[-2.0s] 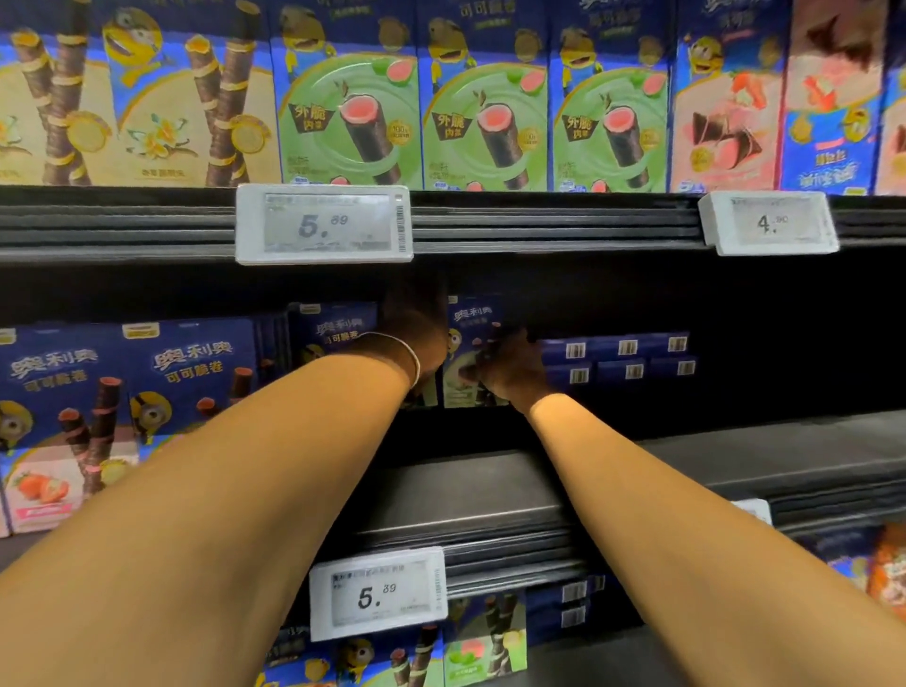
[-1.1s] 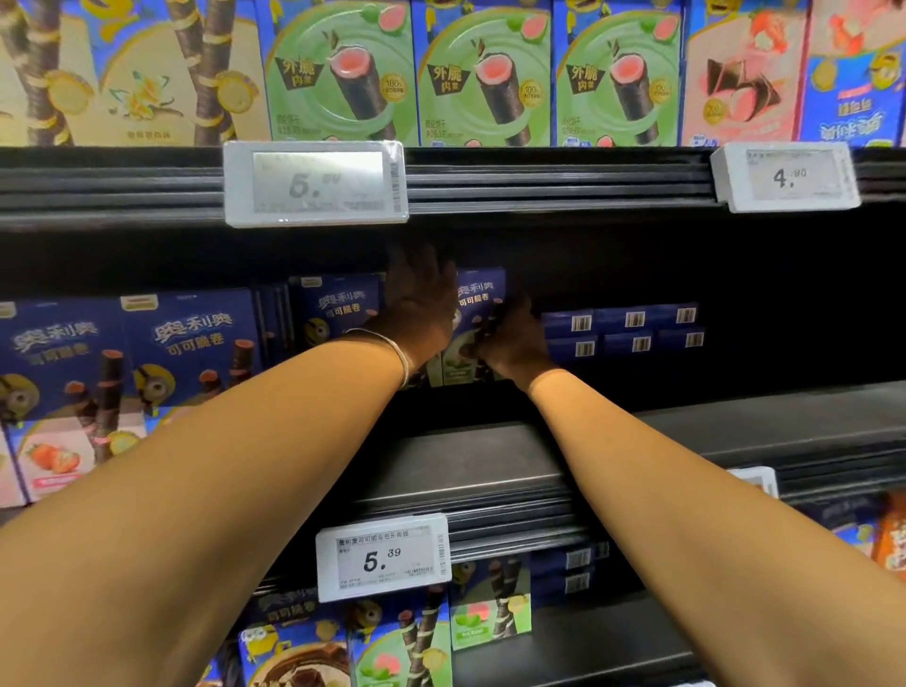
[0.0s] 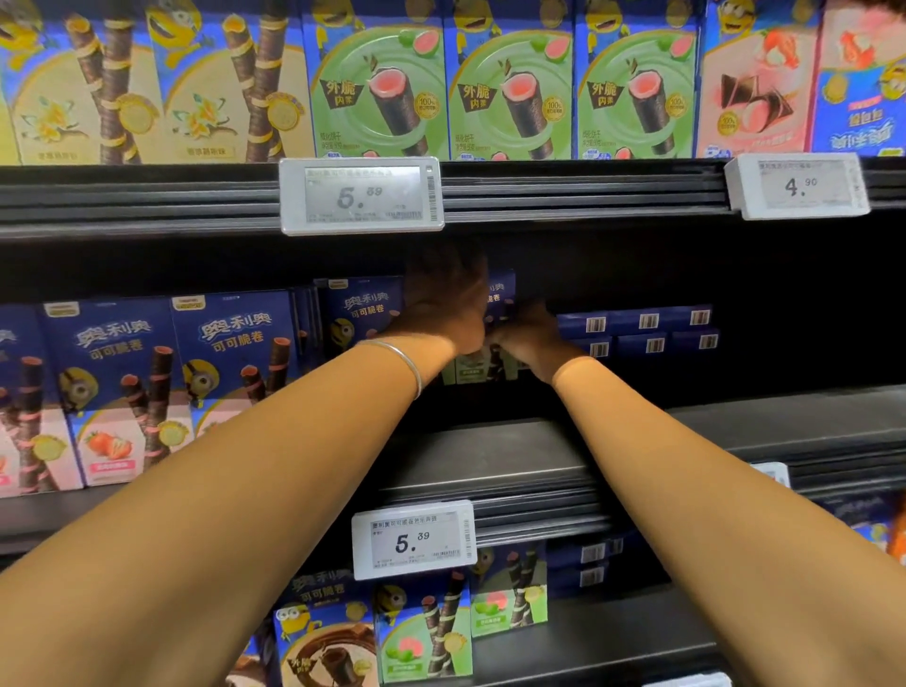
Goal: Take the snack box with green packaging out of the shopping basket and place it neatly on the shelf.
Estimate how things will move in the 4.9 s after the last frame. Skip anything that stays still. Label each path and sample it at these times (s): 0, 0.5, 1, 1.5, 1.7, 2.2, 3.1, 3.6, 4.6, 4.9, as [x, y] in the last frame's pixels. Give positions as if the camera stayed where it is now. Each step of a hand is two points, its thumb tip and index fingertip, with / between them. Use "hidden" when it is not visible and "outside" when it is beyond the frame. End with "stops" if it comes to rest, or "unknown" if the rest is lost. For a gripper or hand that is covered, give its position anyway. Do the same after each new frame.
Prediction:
green and blue Oreo wafer roll box: [484, 329] [490, 347] hidden hidden hidden hidden hidden hidden hidden hidden
left hand: [468, 340]/[472, 246] [465, 369]/[438, 318] outside outside outside outside outside outside outside outside
right hand: [474, 341]/[505, 313] [523, 337]/[525, 332] outside outside outside outside outside outside outside outside

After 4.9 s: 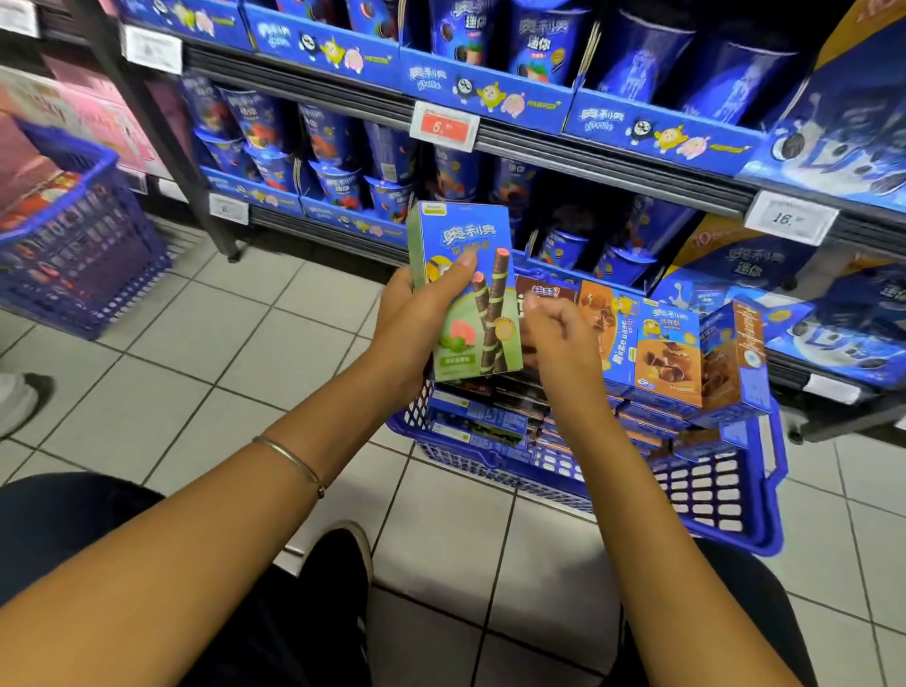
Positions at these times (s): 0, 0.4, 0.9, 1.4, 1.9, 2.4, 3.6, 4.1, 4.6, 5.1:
green and blue Oreo wafer roll box: [416, 276] [394, 272] [387, 255] [394, 256] hidden hidden hidden hidden hidden hidden
green and blue Oreo wafer roll box: [470, 290] [455, 288] [449, 272] [453, 282] hidden hidden hidden hidden hidden hidden
green and blue Oreo wafer roll box: [478, 412] [478, 412] [468, 416] [604, 278] [504, 266] outside hidden hidden hidden hidden
left hand: [473, 261]/[465, 271] [455, 256]/[451, 268] [447, 235]/[456, 251] [444, 238]/[449, 265] [432, 231]/[484, 254] [452, 66]/[532, 128] unknown
right hand: [522, 298]/[518, 314] [458, 432]/[478, 451] [470, 432]/[471, 422] [613, 280]/[598, 276] [508, 286]/[487, 285] [522, 100]/[519, 152] unknown

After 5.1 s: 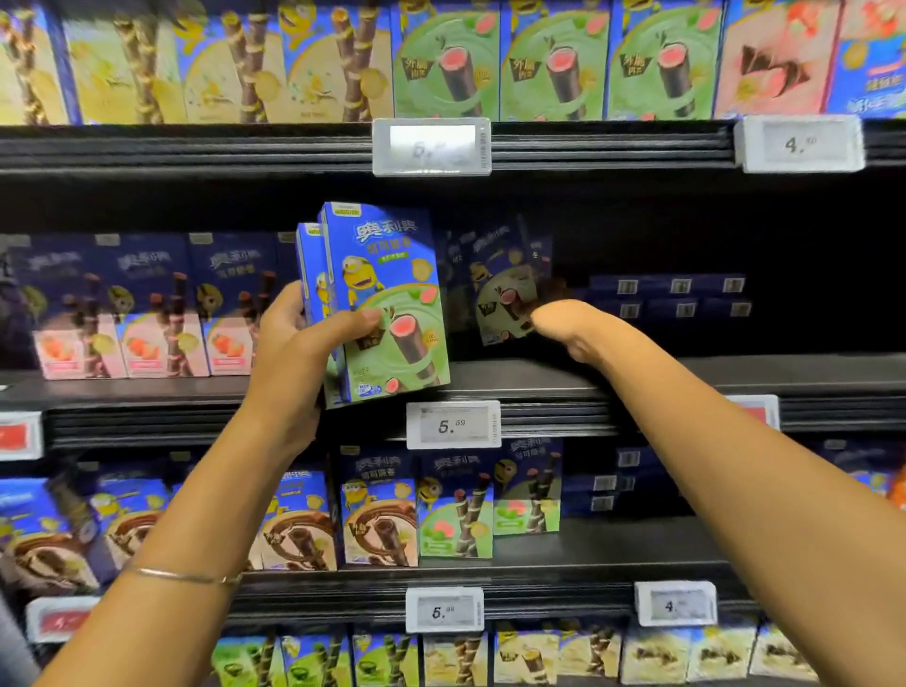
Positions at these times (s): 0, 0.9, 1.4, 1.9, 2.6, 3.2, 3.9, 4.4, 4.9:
green and blue Oreo wafer roll box: [503, 280] [481, 285] [481, 286] [483, 282] stops
green and blue Oreo wafer roll box: [386, 302] [374, 303] [388, 299] [480, 285] [558, 283] [549, 281] stops
green and blue Oreo wafer roll box: [320, 305] [307, 307] [320, 303] [405, 299] [433, 301] [415, 306] [490, 291] [441, 291] [426, 290]
left hand: [371, 318]/[357, 290] [358, 323]/[346, 291] [373, 320]/[359, 286] [445, 277]/[425, 287] [434, 280]/[423, 283] [414, 283]/[406, 283] [456, 278]/[437, 229] [436, 280]/[451, 216] [414, 253]/[429, 219]
right hand: [521, 313]/[527, 306] [481, 304]/[513, 287] [478, 303]/[516, 283] [475, 311]/[474, 307] [548, 304]/[574, 278] [568, 281]/[585, 282] [506, 325]/[511, 321] [456, 315]/[475, 303] [446, 320]/[464, 303]

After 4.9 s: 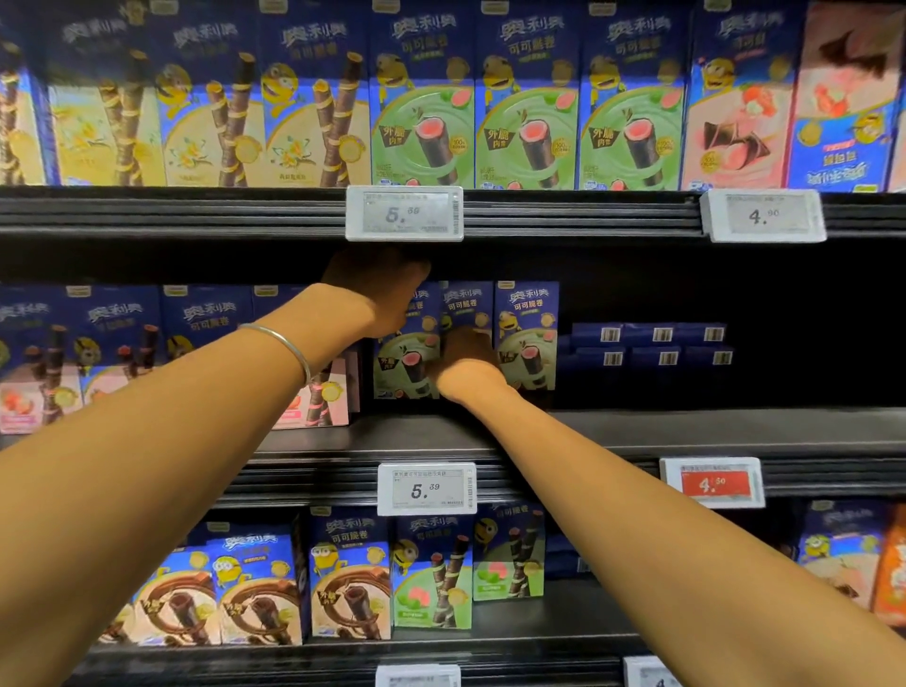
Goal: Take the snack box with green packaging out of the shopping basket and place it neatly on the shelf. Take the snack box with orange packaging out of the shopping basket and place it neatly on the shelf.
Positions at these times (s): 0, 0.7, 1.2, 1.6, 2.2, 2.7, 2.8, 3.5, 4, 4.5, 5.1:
green and blue Oreo wafer roll box: [406, 340] [398, 341] [415, 363] hidden hidden hidden hidden hidden hidden hidden hidden
left hand: [395, 305]/[411, 271] [390, 303]/[406, 269] [430, 356]/[427, 322] outside outside outside outside outside outside outside outside
right hand: [427, 369]/[446, 351] [417, 359]/[434, 359] [552, 334]/[526, 356] outside outside outside outside outside outside outside outside

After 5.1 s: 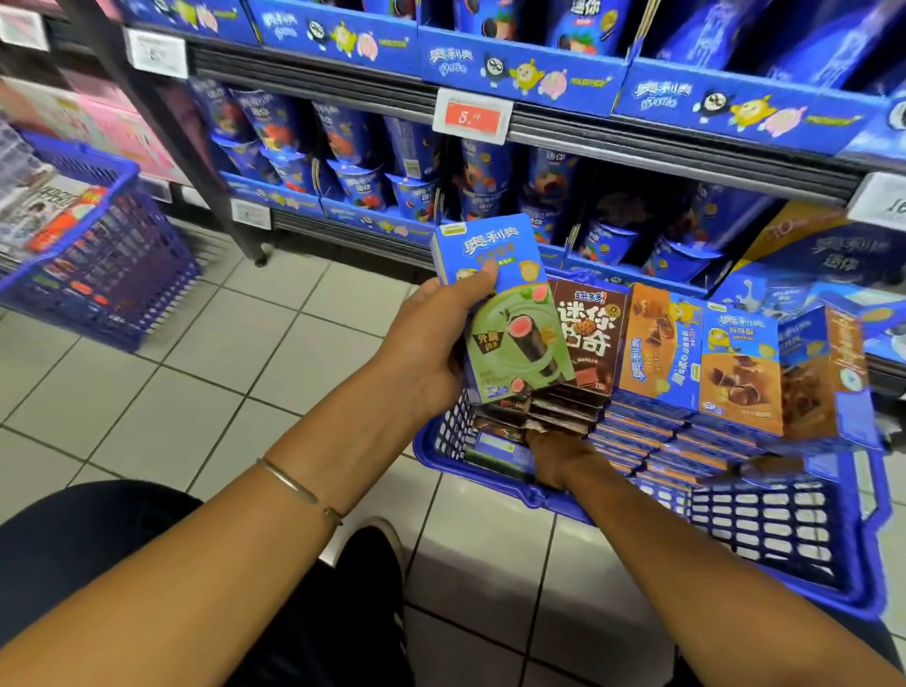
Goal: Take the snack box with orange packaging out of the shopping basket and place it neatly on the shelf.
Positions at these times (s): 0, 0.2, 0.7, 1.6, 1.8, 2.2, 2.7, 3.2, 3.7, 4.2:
green and blue Oreo wafer roll box: [504, 309] [501, 308] [490, 264] [487, 218] [466, 218] [485, 241] [431, 244] [455, 238] hidden hidden
green and blue Oreo wafer roll box: [503, 449] [513, 452] [589, 361] [543, 293] [513, 288] [521, 286] [500, 255] [521, 254] [537, 178] outside
green and blue Oreo wafer roll box: [493, 465] [493, 465] [493, 465] [493, 465] [493, 465] [493, 465] [493, 465] [501, 435] [645, 299] outside
left hand: [499, 271]/[499, 283] [500, 272]/[498, 282] [475, 214]/[504, 232] [506, 207]/[521, 215] [489, 204]/[493, 208] [516, 202]/[513, 215] [513, 217]/[498, 214] [535, 220]/[513, 219] [547, 154]/[562, 161] outside/[510, 65]
right hand: [534, 468]/[529, 438] [541, 465]/[534, 445] [630, 361]/[605, 352] [507, 353]/[461, 367] [625, 335]/[556, 360] [541, 325]/[534, 350] [508, 450]/[526, 450] [509, 451]/[515, 433] [694, 292]/[657, 290] outside

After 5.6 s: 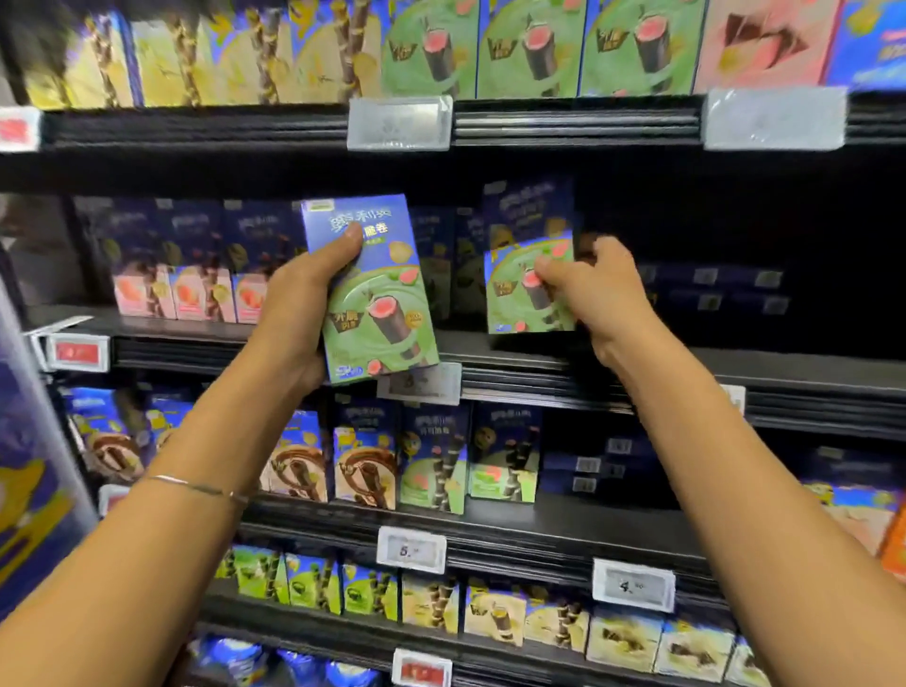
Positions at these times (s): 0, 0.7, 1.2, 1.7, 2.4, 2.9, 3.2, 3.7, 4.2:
green and blue Oreo wafer roll box: hidden hidden hidden [396, 278] [434, 276] [442, 277] [455, 271] [491, 258] [482, 272]
green and blue Oreo wafer roll box: [371, 289] [362, 280] [359, 289] [461, 277] [562, 269] [549, 267] [546, 257] stops
green and blue Oreo wafer roll box: [529, 255] [489, 265] [492, 263] [492, 263] [492, 263] [492, 263] [492, 263] hidden hidden
left hand: [361, 235]/[388, 253] [360, 232]/[383, 248] [359, 237]/[377, 255] [387, 202]/[408, 245] [418, 232]/[401, 253] [421, 233]/[412, 254] [433, 241]/[418, 252] [479, 249]/[454, 207] [489, 274]/[495, 171]
right hand: [531, 267]/[546, 259] [513, 279]/[529, 266] [508, 259]/[529, 269] [477, 274]/[493, 262] [570, 268]/[590, 262] [555, 262]/[582, 260] [585, 246]/[596, 236] [503, 281]/[508, 279] [507, 294]/[517, 298]

